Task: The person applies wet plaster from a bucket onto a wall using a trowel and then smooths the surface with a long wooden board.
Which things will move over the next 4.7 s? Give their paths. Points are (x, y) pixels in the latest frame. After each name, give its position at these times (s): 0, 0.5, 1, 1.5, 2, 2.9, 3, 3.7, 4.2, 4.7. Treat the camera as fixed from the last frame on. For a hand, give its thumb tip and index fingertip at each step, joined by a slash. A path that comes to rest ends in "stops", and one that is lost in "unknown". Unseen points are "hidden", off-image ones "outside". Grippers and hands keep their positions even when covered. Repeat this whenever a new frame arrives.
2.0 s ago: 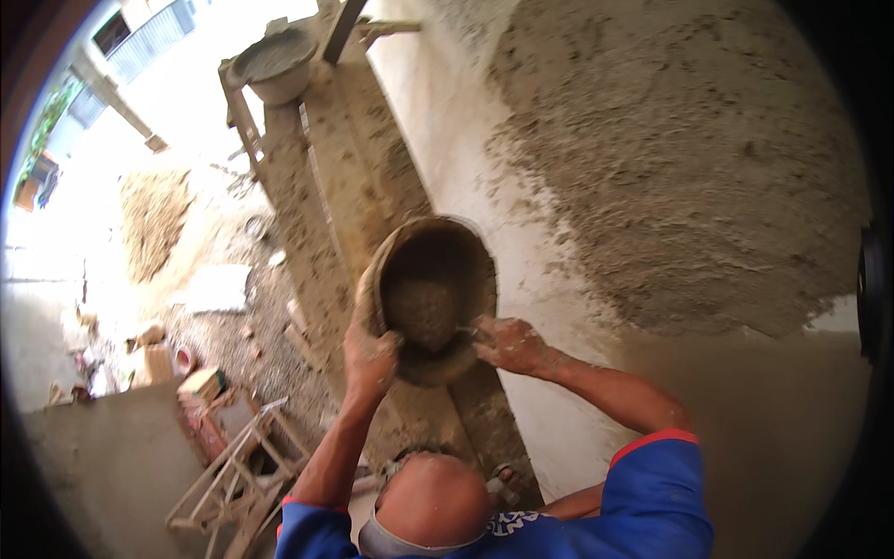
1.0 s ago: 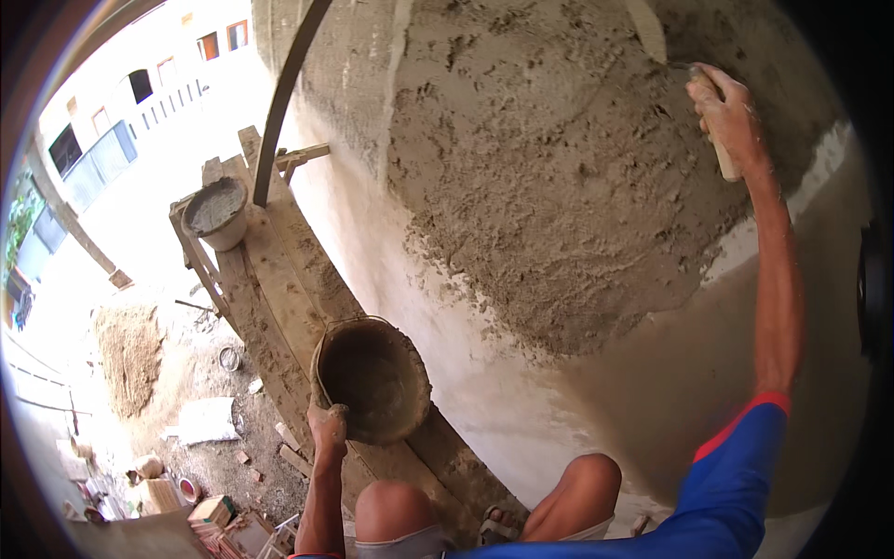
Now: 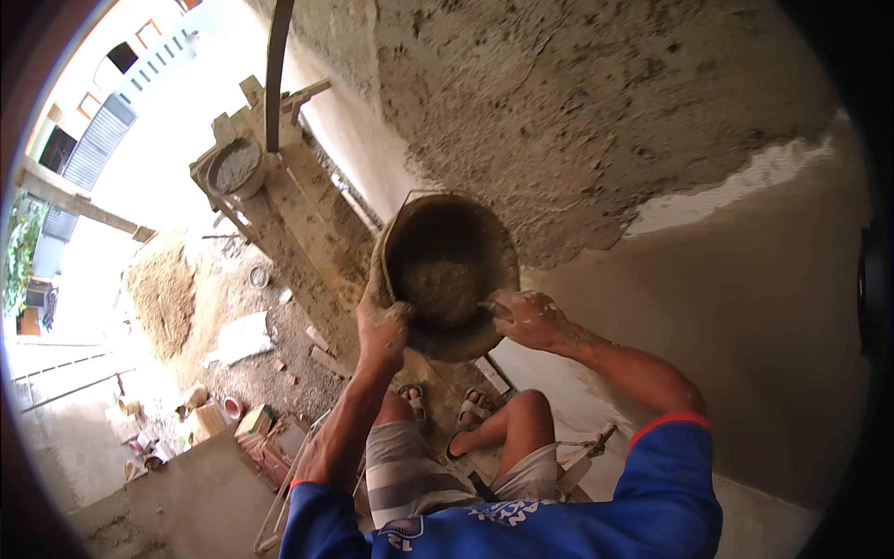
plaster-coated bucket with wire handle: (446, 275) (380, 282) (423, 310) (521, 295) (491, 300) (525, 359) (539, 356) (564, 320) (493, 330) (605, 359)
wooden-handled trowel: (461, 298) (432, 322) (574, 212) (536, 348) (546, 323) (618, 314) (626, 322) (602, 344) (741, 190) (686, 303)
left hand: (407, 304)/(394, 257) (340, 338)/(330, 318) (372, 359)/(363, 333) (469, 346)/(456, 290) (436, 360)/(421, 306) (467, 407)/(448, 339) (484, 410)/(462, 335) (470, 415)/(458, 333) (394, 411)/(374, 355) (529, 434)/(508, 339)
right hand: (500, 322)/(493, 298) (543, 325)/(522, 286) (637, 261)/(618, 227) (559, 357)/(548, 336) (610, 367)/(608, 330) (682, 352)/(674, 317) (659, 346)/(649, 316) (665, 406)/(666, 361) (803, 267)/(795, 236) (739, 365)/(734, 329)

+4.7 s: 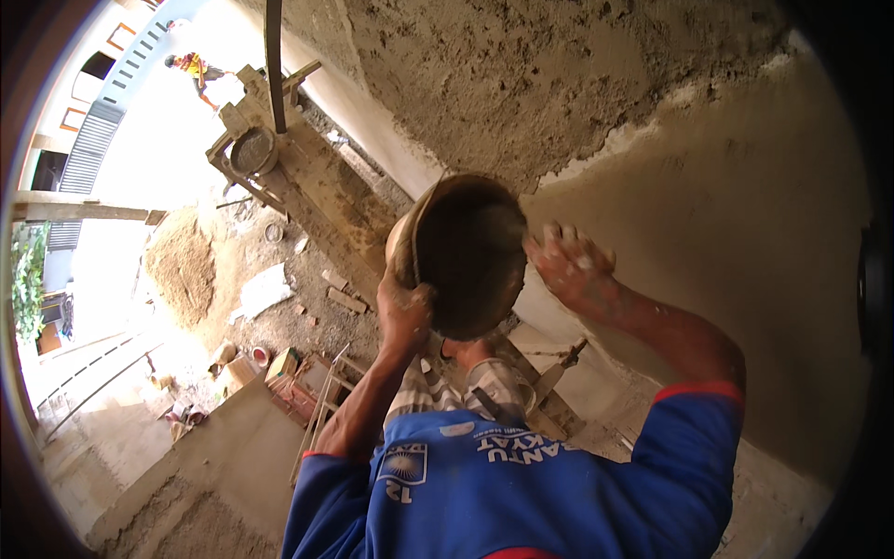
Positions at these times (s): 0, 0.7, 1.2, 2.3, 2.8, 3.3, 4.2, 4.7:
plaster-coated bucket with wire handle: (458, 256) (460, 232) (368, 224) (499, 248) (489, 238) (438, 264) (483, 244) (503, 238)
wooden-handled trowel: (508, 231) (481, 250) (408, 263) hidden (533, 241) (681, 125) hidden hidden
left hand: (423, 284)/(415, 249) (418, 268)/(407, 226) (338, 271)/(327, 247) (456, 284)/(443, 228) (427, 286)/(413, 234) (398, 305)/(382, 264) (426, 282)/(412, 218) (441, 277)/(425, 210)
right hand: (556, 265)/(547, 244) (515, 274)/(511, 257) (494, 254)/(482, 230) (526, 287)/(520, 270) (588, 288)/(590, 255) (739, 196)/(740, 171) (547, 281)/(539, 258) (549, 279)/(554, 259)

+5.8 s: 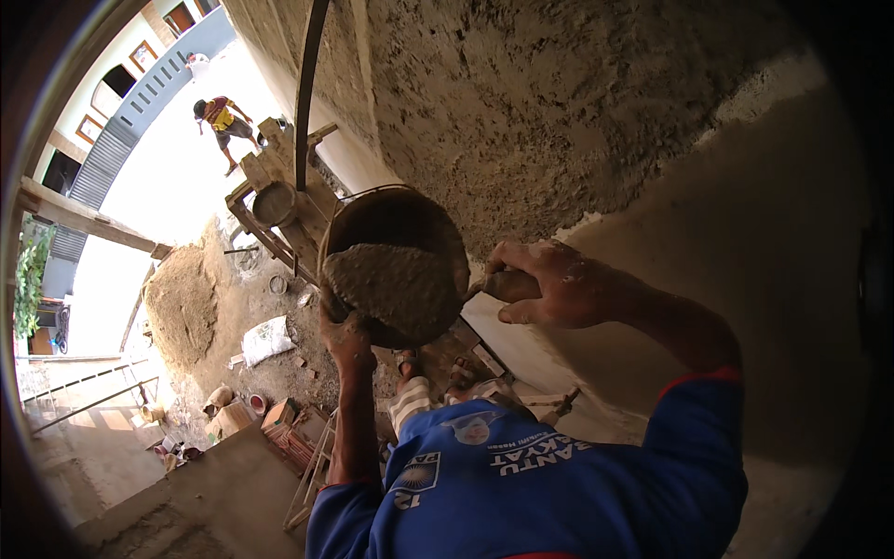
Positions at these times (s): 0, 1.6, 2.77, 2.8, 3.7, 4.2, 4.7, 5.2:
plaster-coated bucket with wire handle: (394, 263) (492, 257) (457, 252) (452, 254) (505, 290) (506, 299) (498, 294) (504, 286)
wooden-handled trowel: (422, 291) (531, 257) (535, 333) (538, 339) (544, 315) (532, 308) (537, 259) (545, 252)
left hand: (360, 309)/(340, 283) (454, 284)/(443, 244) (413, 308)/(393, 272) (409, 311)/(387, 276) (476, 339)/(456, 304) (465, 330)/(450, 288) (462, 325)/(448, 285) (469, 321)/(458, 278)
right hand: (507, 306)/(498, 265) (549, 275)/(546, 259) (631, 339)/(620, 294) (633, 343)/(621, 297) (541, 321)/(542, 304) (563, 313)/(547, 303) (561, 295)/(554, 285) (574, 269)/(568, 256)

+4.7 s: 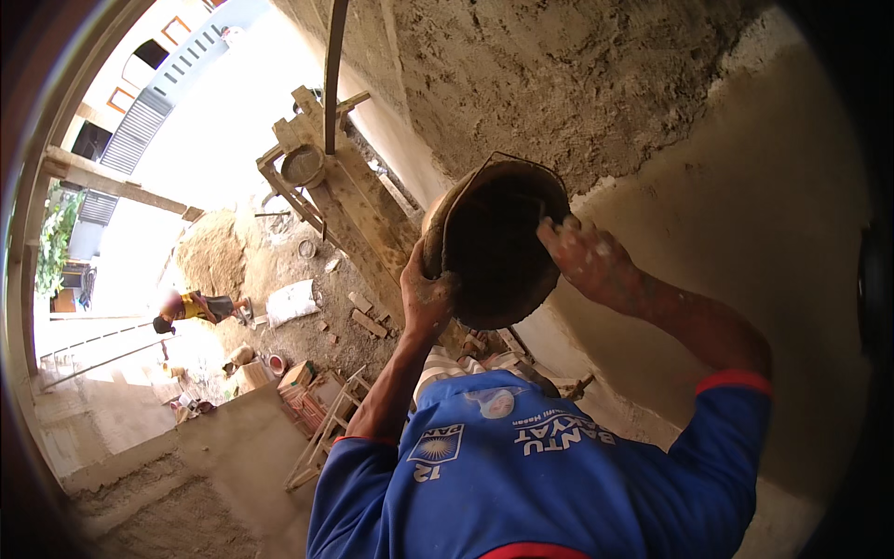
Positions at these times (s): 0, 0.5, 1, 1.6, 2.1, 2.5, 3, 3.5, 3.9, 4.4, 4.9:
plaster-coated bucket with wire handle: (494, 243) (501, 235) (503, 237) (469, 198) (420, 157) (356, 142) (386, 187) (419, 170) (413, 151) (431, 152) (431, 121)
wooden-handled trowel: (539, 212) (553, 210) (526, 215) (498, 220) (457, 172) (295, 145) (600, 39) (456, 214) (443, 185) (473, 159) (457, 140)
left hand: (454, 271)/(443, 230) (461, 267)/(454, 224) (474, 273)/(455, 233) (433, 239)/(421, 204) (379, 204)/(362, 174) (318, 227)/(299, 206) (349, 228)/(332, 202) (381, 221)/(366, 192) (364, 189)/(358, 160) (384, 178)/(377, 147) (384, 146)/(378, 107)
right hand: (563, 253)/(556, 241) (583, 230)/(577, 216) (520, 290)/(517, 276) (539, 247)/(542, 229) (496, 204)/(503, 179) (408, 124)/(395, 89) (601, 56)/(621, 47) (445, 216)/(449, 212) (468, 211)/(445, 188) (495, 183)/(484, 161) (482, 170)/(478, 157)

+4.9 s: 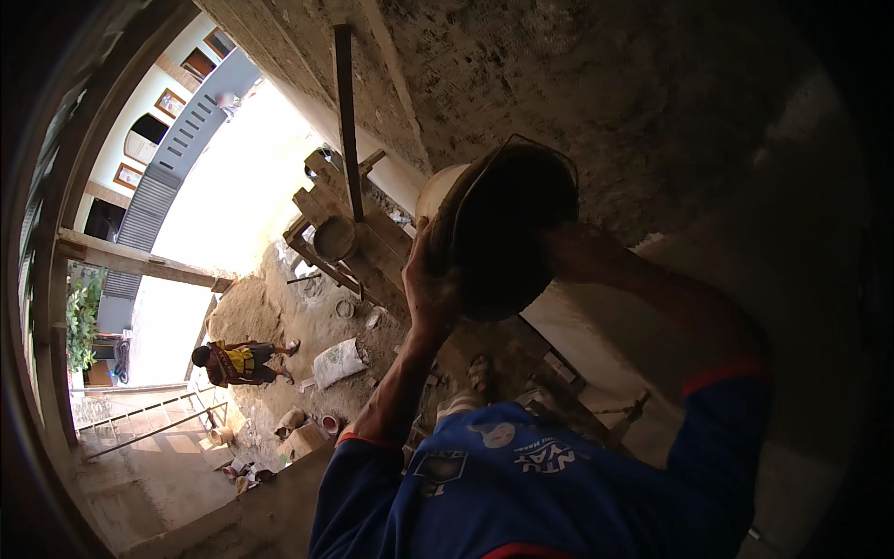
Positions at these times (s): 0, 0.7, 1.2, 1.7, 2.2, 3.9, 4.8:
plaster-coated bucket with wire handle: (499, 228) (457, 198) (380, 241) (434, 239) (446, 231) (468, 226) (469, 249)
wooden-handled trowel: (519, 236) (493, 214) (350, 149) (522, 161) (465, 274) hidden hidden
left hand: (455, 262)/(438, 217) (413, 254)/(388, 220) (355, 287)/(326, 260) (401, 290)/(380, 262) (420, 295)/(390, 266) (438, 282)/(403, 246) (450, 266)/(429, 235)
right hand: (544, 258)/(537, 243) (537, 249)/(538, 220) (494, 137)/(467, 102) (599, 193)/(601, 160) (455, 272)/(459, 253) (551, 235)/(549, 223) (505, 295)/(492, 275)

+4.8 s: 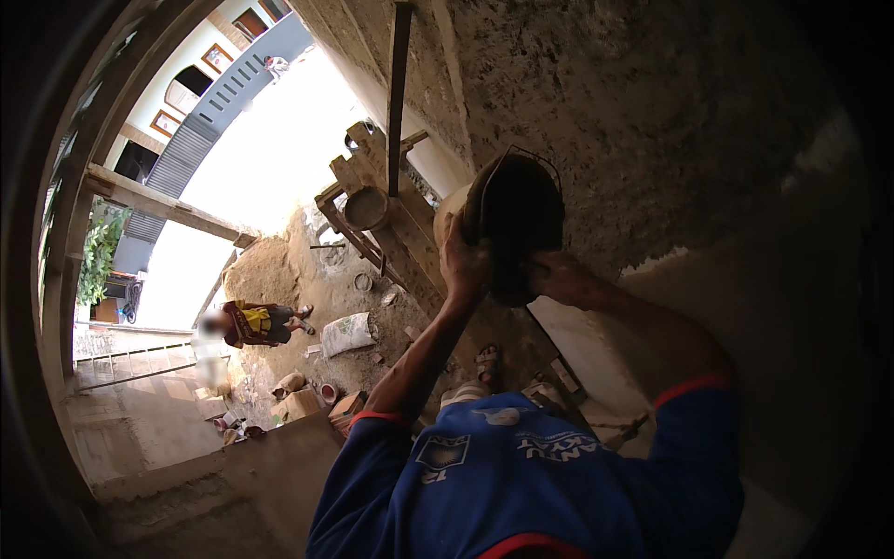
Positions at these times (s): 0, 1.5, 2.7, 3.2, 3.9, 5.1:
plaster-coated bucket with wire handle: (503, 226) (459, 223) (497, 192) (500, 213) (408, 251) (453, 258)
wooden-handled trowel: hidden (657, 93) hidden (532, 284) (399, 282) (464, 233)
left hand: (483, 239)/(467, 206) (424, 259)/(403, 236) (450, 226)/(437, 183) (454, 226)/(439, 195) (375, 294)/(360, 279) (441, 283)/(432, 283)
right hand: (530, 278)/(520, 257) (694, 130)/(704, 104) (558, 228)/(549, 206) (543, 299)/(535, 292) (508, 272)/(485, 234) (492, 242)/(486, 229)

